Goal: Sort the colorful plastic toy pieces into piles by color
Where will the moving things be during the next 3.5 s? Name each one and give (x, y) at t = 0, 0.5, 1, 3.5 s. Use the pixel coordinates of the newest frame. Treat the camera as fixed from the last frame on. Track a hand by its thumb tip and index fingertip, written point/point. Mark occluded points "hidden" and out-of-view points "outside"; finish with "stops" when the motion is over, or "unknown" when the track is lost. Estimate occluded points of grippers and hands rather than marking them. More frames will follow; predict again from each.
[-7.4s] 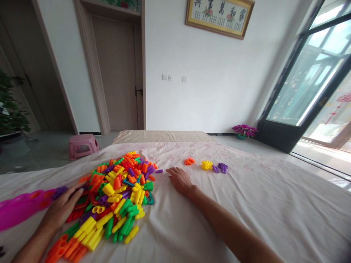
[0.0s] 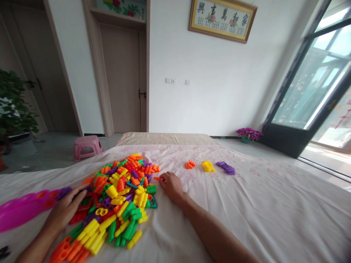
orange plastic peg: (157, 179) (190, 161) hidden hidden
right hand: (161, 180)/(161, 179) (190, 165)/(190, 162) (178, 171)/(175, 169) (158, 195)/(155, 187)

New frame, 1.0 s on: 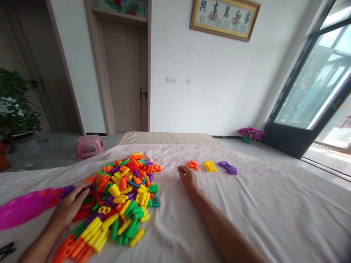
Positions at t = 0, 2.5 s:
right hand: (179, 171)/(177, 168) (160, 194)/(157, 186)

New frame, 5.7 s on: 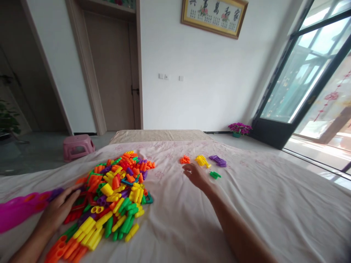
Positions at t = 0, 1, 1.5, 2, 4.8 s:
teal triangle piece: (149, 199) (152, 194) (160, 189) stops
right hand: (187, 173)/(184, 169) (148, 199)/(145, 192) (172, 168)/(173, 168) (186, 167)/(183, 163) (155, 188)/(152, 184)

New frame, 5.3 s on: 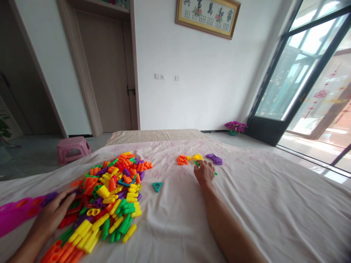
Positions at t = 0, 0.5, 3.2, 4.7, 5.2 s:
green plastic peg: (197, 164) (200, 170) stops
small yellow block: hidden hidden hidden (196, 158) (193, 168)
right hand: (197, 165)/(197, 162) (173, 174)/(167, 173) (195, 160)/(194, 153) (194, 160)/(194, 155) (158, 178)/(156, 178)

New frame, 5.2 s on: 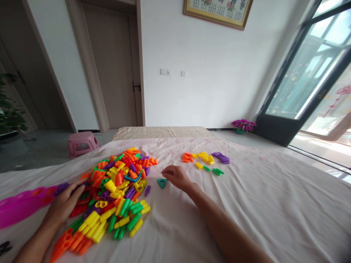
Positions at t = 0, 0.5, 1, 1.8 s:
yellow plastic peg: (145, 210) (148, 206) (152, 190) (169, 166)
left hand: (84, 185)/(86, 180) (84, 185)/(86, 180) (117, 184)/(119, 178) (133, 189)/(134, 185)
right hand: (164, 175)/(161, 174) (144, 216)/(137, 205) (146, 199)/(153, 198) (169, 168)/(171, 169)

